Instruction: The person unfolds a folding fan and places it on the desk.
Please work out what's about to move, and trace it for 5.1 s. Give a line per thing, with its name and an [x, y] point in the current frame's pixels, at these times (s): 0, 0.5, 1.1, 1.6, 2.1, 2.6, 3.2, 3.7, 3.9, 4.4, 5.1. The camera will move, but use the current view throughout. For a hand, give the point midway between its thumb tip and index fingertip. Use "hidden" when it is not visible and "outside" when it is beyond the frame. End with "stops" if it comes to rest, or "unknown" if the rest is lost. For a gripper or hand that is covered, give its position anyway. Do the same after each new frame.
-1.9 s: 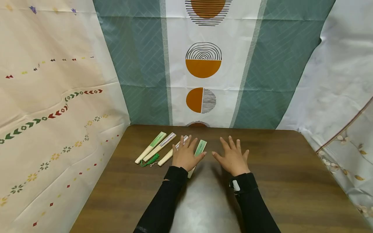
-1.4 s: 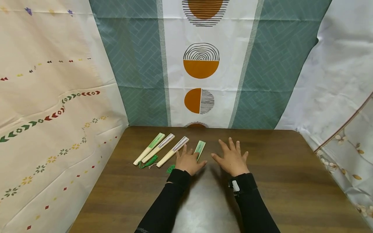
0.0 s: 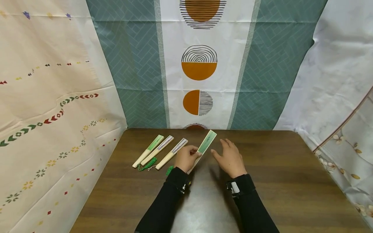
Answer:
green folding fan with tassel: [200, 152] [204, 151] [205, 153] [205, 152] [206, 150] [207, 149] [208, 146] [208, 143] [208, 143] [208, 141] [208, 138]
left hand: [199, 153] [204, 152] [204, 151] [204, 151] [203, 150] [203, 149] [201, 147] [199, 145] [199, 145] [198, 143] [195, 141]
right hand: [216, 145] [205, 148] [205, 152] [205, 152] [208, 151] [210, 149] [213, 147] [215, 145] [216, 145] [218, 144] [220, 143]

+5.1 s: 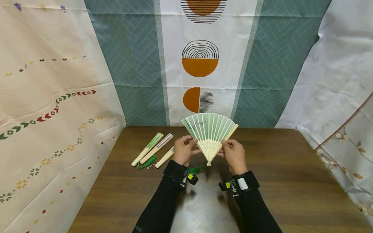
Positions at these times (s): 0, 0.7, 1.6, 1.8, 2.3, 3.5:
green folding fan with tassel: [209, 137] [210, 133] [210, 131] [210, 130] [209, 126] [210, 122]
left hand: [196, 140] [192, 138] [190, 137] [189, 137] [188, 137] [185, 136]
right hand: [221, 142] [224, 140] [226, 139] [227, 140] [228, 139] [232, 139]

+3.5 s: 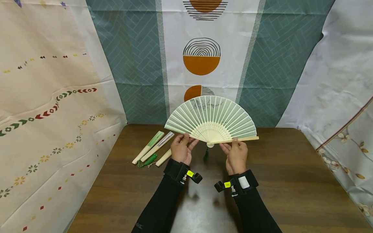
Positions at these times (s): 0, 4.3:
green folding fan with tassel: [211, 120] [283, 151]
left hand: [186, 135] [237, 135]
right hand: [233, 138] [293, 169]

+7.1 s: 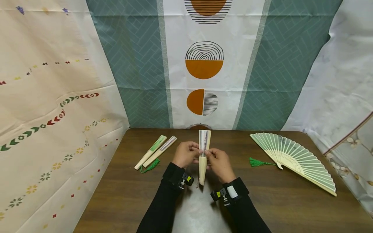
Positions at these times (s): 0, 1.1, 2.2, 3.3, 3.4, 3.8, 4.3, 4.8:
white floral folding fan: [203, 156] [204, 151] [206, 148] [207, 141] [207, 140] [208, 139] [208, 135] [207, 133]
left hand: [200, 150] [196, 148] [194, 145] [190, 142] [190, 142] [190, 141] [187, 139] [185, 137]
right hand: [202, 153] [209, 151] [214, 147] [221, 145] [221, 144] [222, 144] stops

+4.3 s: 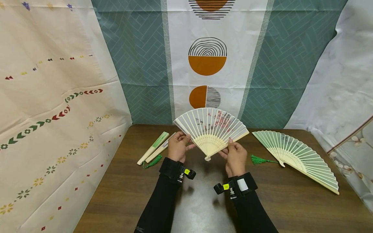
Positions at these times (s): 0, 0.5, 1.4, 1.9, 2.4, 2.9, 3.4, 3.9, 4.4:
white floral folding fan: [210, 132] [209, 129] [209, 123] [209, 120] [211, 118] [230, 135] [248, 164] [252, 167] [255, 167]
left hand: [189, 136] [187, 134] [182, 132] [182, 131] [183, 131] [201, 138] [219, 153] [224, 155] [227, 155]
right hand: [226, 140] [227, 140] [229, 140] [232, 139] [234, 139] [253, 157] [268, 188] [272, 191] [275, 193]

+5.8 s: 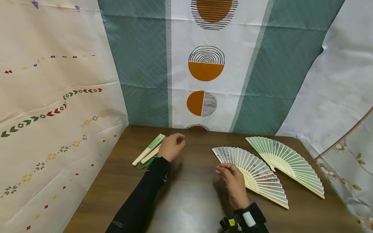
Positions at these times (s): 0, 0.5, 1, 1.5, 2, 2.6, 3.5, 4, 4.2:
white floral folding fan: [154, 153] [154, 153] [165, 154] [169, 154] [195, 151] [197, 149] [198, 150] [199, 145] [198, 144]
left hand: [184, 140] [167, 151] [161, 155] [166, 159] [190, 149] [193, 149] [193, 148] [191, 145] [190, 144]
right hand: [219, 167] [187, 156] [189, 155] [189, 155] [193, 144] [193, 149] [197, 149] [201, 147] [202, 146]

